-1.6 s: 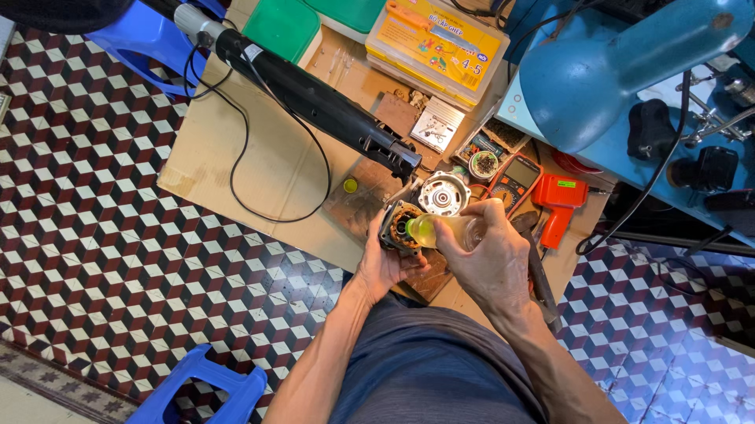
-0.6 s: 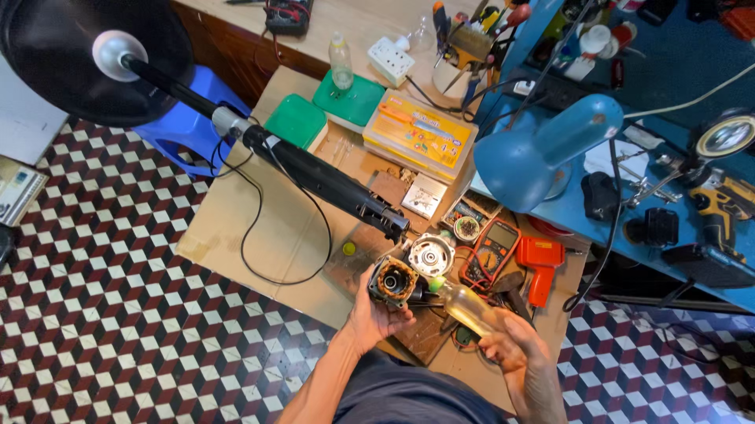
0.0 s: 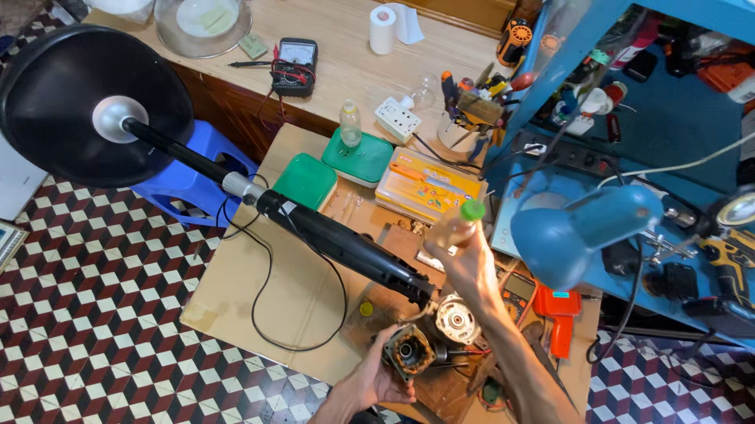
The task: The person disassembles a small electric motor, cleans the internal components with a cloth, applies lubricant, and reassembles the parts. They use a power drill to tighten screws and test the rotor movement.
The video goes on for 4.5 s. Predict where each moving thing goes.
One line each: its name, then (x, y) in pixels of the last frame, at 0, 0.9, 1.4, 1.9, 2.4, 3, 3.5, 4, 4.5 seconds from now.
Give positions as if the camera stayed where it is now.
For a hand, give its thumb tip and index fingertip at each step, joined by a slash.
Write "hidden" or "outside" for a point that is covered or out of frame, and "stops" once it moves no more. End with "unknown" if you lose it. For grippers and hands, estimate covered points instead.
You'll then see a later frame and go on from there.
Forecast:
motor stator housing with copper windings: (408, 351) (393, 341) (399, 337) (397, 342) (404, 343) stops
oil bottle with green cap: (455, 230) (436, 178) stops
left hand: (387, 325)/(412, 370) (389, 311)/(390, 360) (397, 308)/(398, 330) (393, 312)/(397, 357) (398, 311)/(414, 366) (396, 311)/(414, 368) (396, 312)/(407, 365) (397, 314)/(412, 362) (398, 316)/(411, 360)
right hand: (428, 248)/(448, 224) (492, 351)/(508, 343) (460, 378)/(484, 359) (447, 385)/(463, 367) (444, 387)/(459, 366) (442, 388)/(458, 368) (444, 381)/(449, 367) (402, 372)/(420, 339) (403, 371)/(416, 344)

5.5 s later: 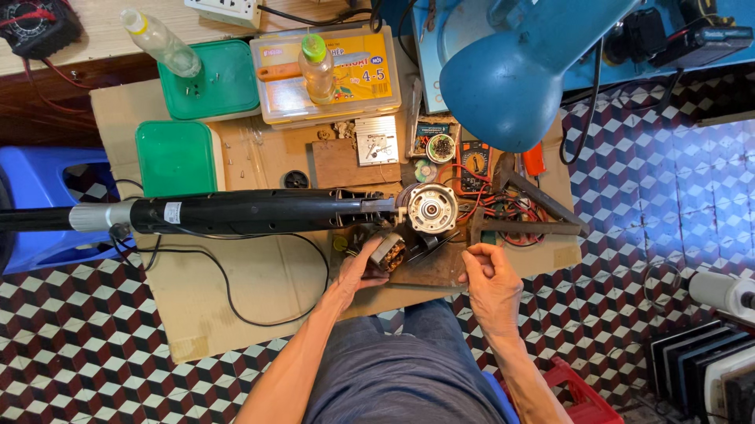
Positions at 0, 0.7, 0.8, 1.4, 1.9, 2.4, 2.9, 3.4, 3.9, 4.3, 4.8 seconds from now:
motor stator housing with copper windings: (385, 252) (377, 247) (377, 247) (371, 248) stops
oil bottle with green cap: (317, 72) (317, 72) (317, 72) (317, 72) (317, 72) (300, 70) (379, 219) (500, 225) (490, 213) (491, 211) (480, 214)
left hand: (374, 241)/(383, 263) (372, 248)/(370, 250) (364, 248)/(361, 255) (316, 264)/(371, 234) (361, 240)/(375, 227) (324, 74)/(290, 45) (400, 229)/(369, 207) (446, 253)/(418, 239) (400, 230)/(384, 229) (402, 231)/(385, 230) (404, 229)/(395, 234)
right hand: (466, 257)/(468, 252) (461, 238)/(468, 215) (468, 234)/(464, 209) (468, 225)/(452, 206) (463, 226)/(447, 214) (459, 235)/(452, 219) (469, 235)/(439, 236) (525, 215)/(513, 209) (501, 211)/(510, 191) (495, 211)/(511, 188) (476, 222)/(499, 189)

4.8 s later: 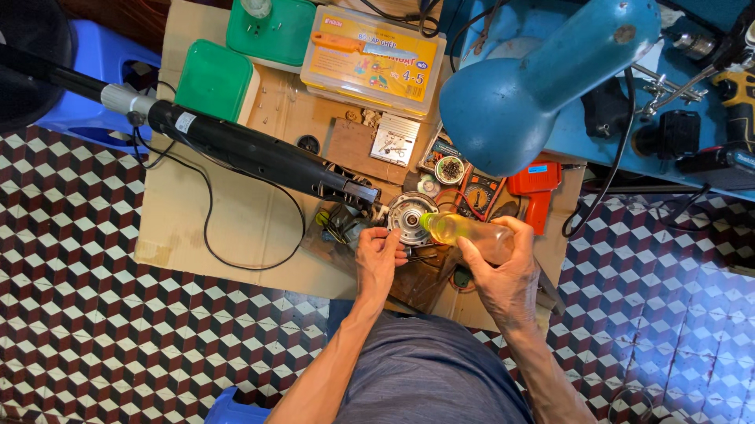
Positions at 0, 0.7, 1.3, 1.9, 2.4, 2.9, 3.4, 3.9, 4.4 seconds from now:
oil bottle with green cap: (467, 233) (444, 237) (424, 227) (400, 223) (398, 225) (409, 232) (425, 233) stops
left hand: (397, 231)/(387, 233) (398, 229)/(392, 232) (400, 228)/(396, 230) (405, 227)/(399, 228) stops
right hand: (462, 243)/(498, 222) (451, 245)/(481, 219) (437, 231)/(461, 197) (422, 226)/(440, 188) (422, 223)/(442, 187) (435, 227)/(459, 195) (446, 230)/(476, 200) stops

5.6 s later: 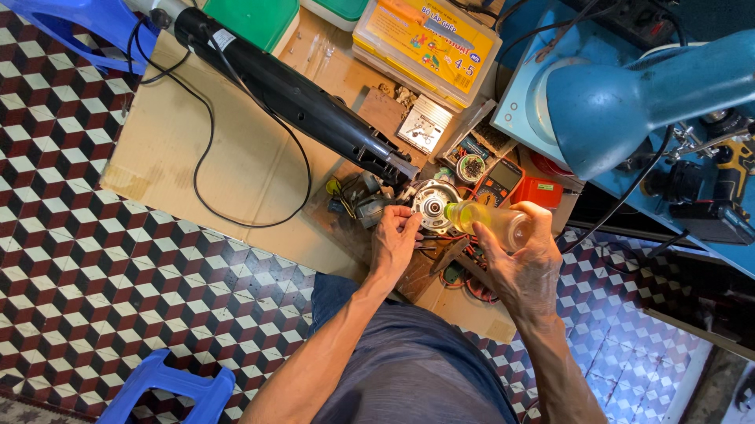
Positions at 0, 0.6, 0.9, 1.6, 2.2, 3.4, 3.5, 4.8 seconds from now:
oil bottle with green cap: (487, 221) (486, 218) (484, 218) (488, 219) (485, 216) (490, 219) (490, 218) (448, 213)
left hand: (419, 216)/(411, 215) (418, 215)/(410, 214) (418, 214)/(411, 214) (418, 214)/(410, 213) (418, 215)/(411, 215) (419, 215)/(411, 214) (418, 215)/(410, 214) (463, 229)/(440, 184)
right hand: (478, 228)/(518, 205) (476, 224)/(515, 202) (475, 222)/(515, 202) (479, 223)/(519, 203) (473, 219)/(512, 197) (482, 221)/(522, 202) (482, 220)/(522, 202) (488, 211)/(456, 210)

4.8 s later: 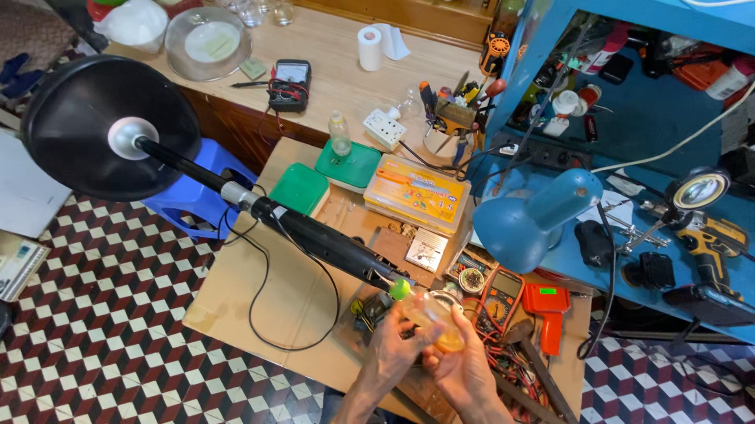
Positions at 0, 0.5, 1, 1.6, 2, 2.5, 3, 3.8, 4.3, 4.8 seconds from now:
oil bottle with green cap: (428, 316) (345, 161) (357, 152) stops
small yellow bottle cap: (356, 307) (356, 307) (356, 307) (356, 307) (356, 307) (356, 307) (356, 307) (329, 264) (340, 119) (342, 115)
left hand: (435, 325)/(418, 294) (364, 171)/(345, 154) (367, 163)/(353, 145) (316, 220)/(319, 211) (312, 277)/(310, 261) (330, 300)/(327, 285) (333, 306)/(336, 286) (326, 270)/(324, 252) (344, 156)/(309, 120) (357, 146)/(347, 110)
right hand: (458, 309)/(436, 312) (474, 350)/(474, 351) (470, 400)/(473, 404) (426, 341)/(429, 335) (398, 351)/(402, 338) (447, 369)/(462, 347) (398, 387)/(408, 366) (344, 270)/(347, 265) (333, 126)/(340, 110) (341, 119)/(342, 108)

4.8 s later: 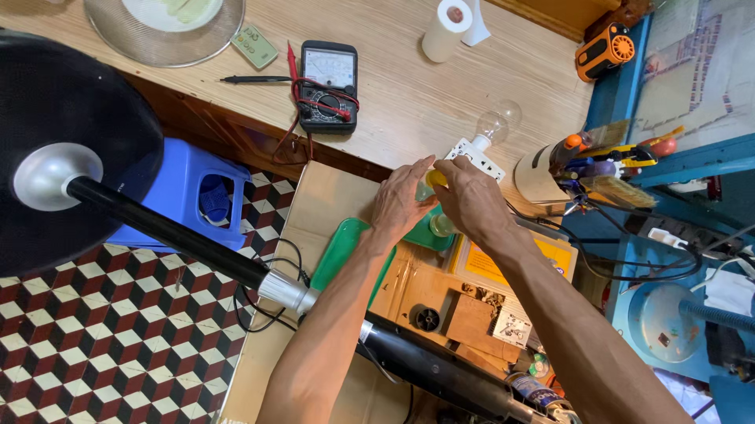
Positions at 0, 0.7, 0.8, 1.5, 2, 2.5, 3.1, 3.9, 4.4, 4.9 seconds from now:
left hand: (436, 204)/(430, 155) (437, 203)/(429, 164) (438, 203)/(430, 163) (431, 204)/(427, 162) (426, 202)/(428, 162) (433, 264)/(435, 235) outside outside outside outside
right hand: (437, 188)/(438, 168) (425, 169)/(448, 167) (426, 177)/(445, 171) (423, 177)/(446, 177) (426, 174)/(442, 175) (568, 404)/(503, 362) outside outside outside outside

